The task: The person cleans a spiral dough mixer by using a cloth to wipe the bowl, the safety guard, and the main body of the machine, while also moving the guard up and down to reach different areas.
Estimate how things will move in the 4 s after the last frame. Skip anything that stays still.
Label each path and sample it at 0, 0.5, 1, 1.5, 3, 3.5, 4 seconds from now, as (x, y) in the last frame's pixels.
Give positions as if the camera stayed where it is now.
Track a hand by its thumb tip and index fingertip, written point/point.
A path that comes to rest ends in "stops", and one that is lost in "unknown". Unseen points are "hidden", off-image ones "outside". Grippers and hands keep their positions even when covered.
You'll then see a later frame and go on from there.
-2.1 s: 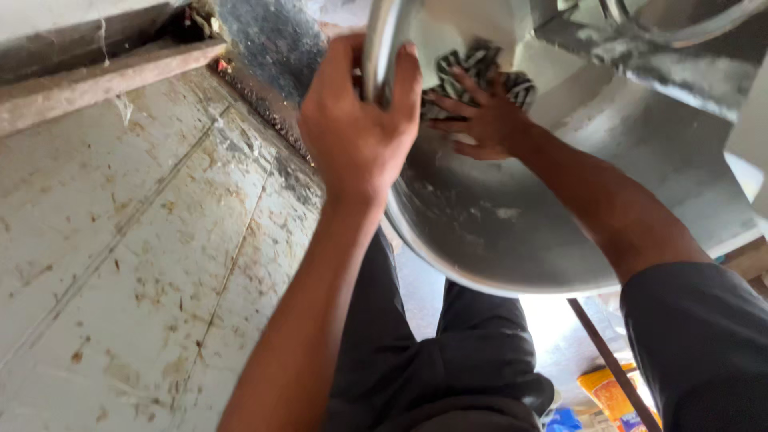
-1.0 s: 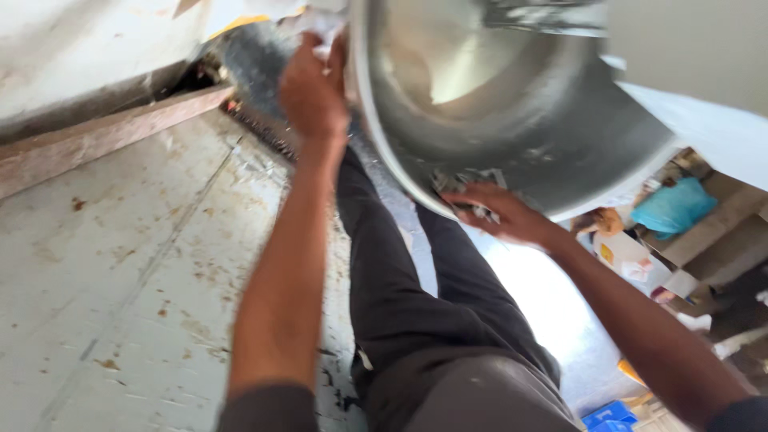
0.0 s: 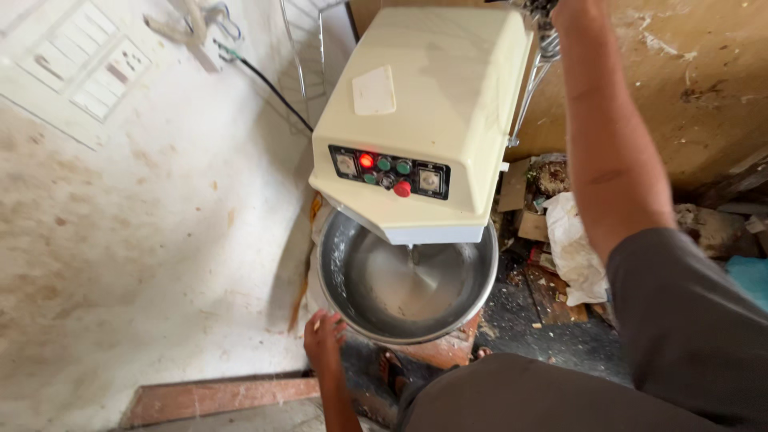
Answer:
black-and-white striped cloth: (540, 14) (570, 116) (484, 338) (494, 332) (486, 329) (459, 322) (498, 296)
wire safety guard of the mixer: (534, 60) (440, 34) (392, 295) (408, 287) (388, 275) (390, 273) (413, 226)
left hand: (324, 321)/(324, 316) (288, 328)/(291, 321) (260, 281)/(263, 269) (407, 192)/(408, 188) (371, 268)/(372, 267) (383, 278)/(384, 275) (323, 269)/(322, 265)
right hand: (489, 4)/outside (575, 71)/(562, 77) (470, 296)/(472, 308) (473, 303)/(487, 297) (489, 297)/(499, 298) (453, 295)/(477, 291) (499, 261)/(493, 247)

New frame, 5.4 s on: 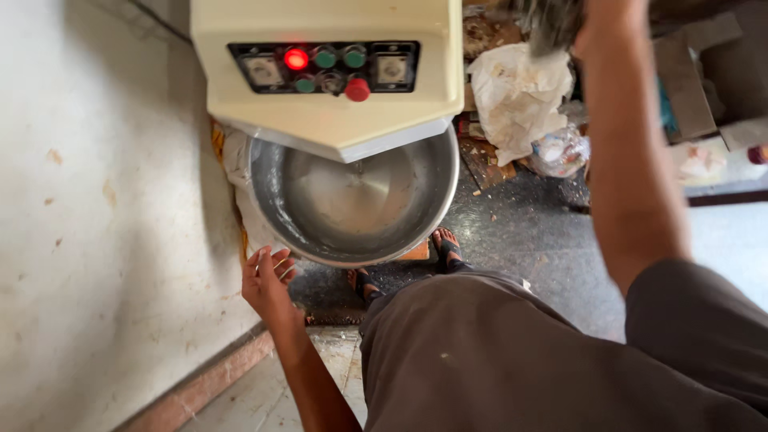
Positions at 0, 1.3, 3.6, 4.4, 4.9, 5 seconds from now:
black-and-white striped cloth: (550, 24) (725, 242) hidden (413, 172) (416, 179) (398, 194)
left hand: (264, 252)/(267, 246) (462, 168)/(468, 171) (471, 151)/(475, 152) (292, 208)/(269, 220) (286, 214)/(266, 218) (282, 213)/(263, 216)
right hand: (557, 7)/(570, 12) outside unknown

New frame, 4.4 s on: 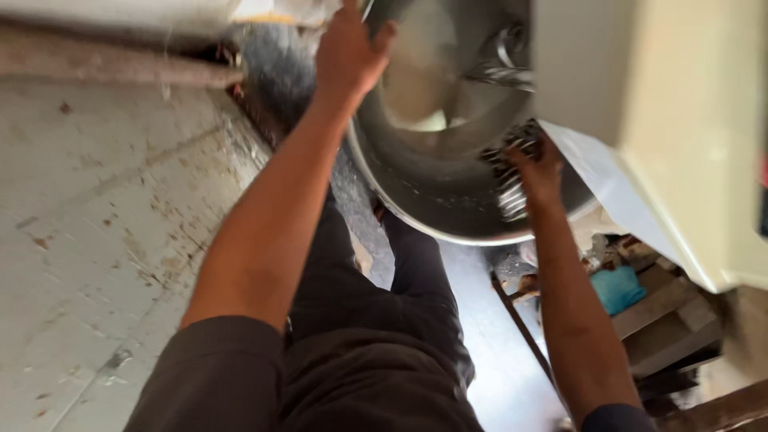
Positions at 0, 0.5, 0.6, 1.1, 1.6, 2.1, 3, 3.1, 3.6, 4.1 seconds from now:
black-and-white striped cloth: (514, 168) (480, 140) (453, 130) (409, 89) (414, 117) (420, 145) (486, 192) (481, 153) (465, 114) (456, 50)
left hand: (391, 23)/outside (378, 21)/outside (377, 15)/outside (373, 15)/outside (370, 9)/outside (388, 15)/outside (381, 10)/outside (381, 9)/outside outside (382, 1)/outside
right hand: (511, 153)/(533, 136) (491, 115)/(507, 104) (466, 116)/(474, 97) (426, 87)/(437, 67) unknown

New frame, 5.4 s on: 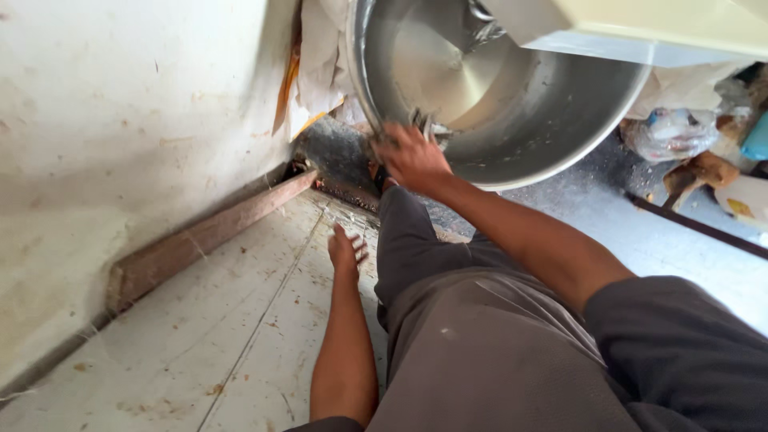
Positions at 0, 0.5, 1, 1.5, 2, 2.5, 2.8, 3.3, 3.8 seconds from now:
black-and-white striped cloth: (414, 132) (707, 163) (679, 242) (722, 140) (583, 173) (518, 171) (519, 170) (511, 171) (538, 183)
left hand: (335, 223)/(343, 227) (354, 187)/(343, 188) (530, 171)/(521, 161) (500, 156)/(481, 135) (514, 125)/(491, 98) (509, 126)/(493, 114) (501, 123)/(503, 121) (488, 134)/(475, 127) (534, 125)/(531, 126)
right hand: (392, 164)/(378, 142) (645, 155)/(663, 126) (714, 219)/(710, 215) outside/(759, 106) (656, 145)/(620, 109) (691, 186)/(618, 143) (724, 165)/(656, 139) (746, 164)/(691, 151) outside

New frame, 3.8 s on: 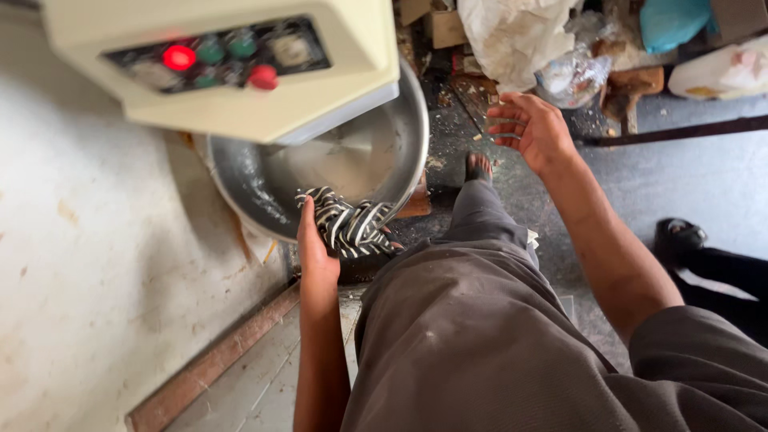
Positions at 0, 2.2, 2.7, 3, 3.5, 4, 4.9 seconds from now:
black-and-white striped cloth: (350, 224) (472, 141) (433, 156) (458, 150) (466, 138) (475, 151) (564, 173)
left hand: (307, 197)/(322, 193) (463, 91)/(460, 95) (414, 111)/(412, 111) (446, 100)/(441, 105) (457, 94)/(446, 97) (449, 118)/(451, 116) (558, 134)/(552, 133)

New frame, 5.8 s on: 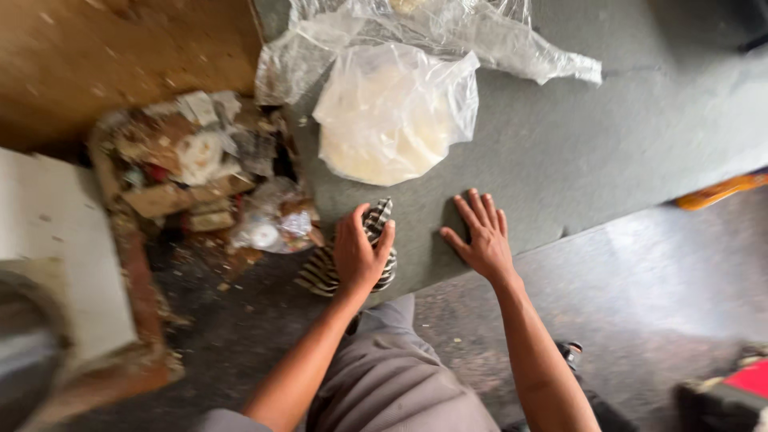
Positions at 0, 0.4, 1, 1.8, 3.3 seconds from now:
black-and-white striped cloth: (350, 254) (343, 239) (392, 244) (474, 210) (474, 210)
left hand: (391, 223)/(366, 206) (390, 210)/(369, 200) (396, 197)/(368, 202) (415, 227)/(392, 231) (425, 235)/(405, 242)
right hand: (445, 232)/(461, 198) (547, 155)/(562, 133) (579, 103)/(585, 80) (586, 88)/(593, 72) (573, 120)/(580, 90)

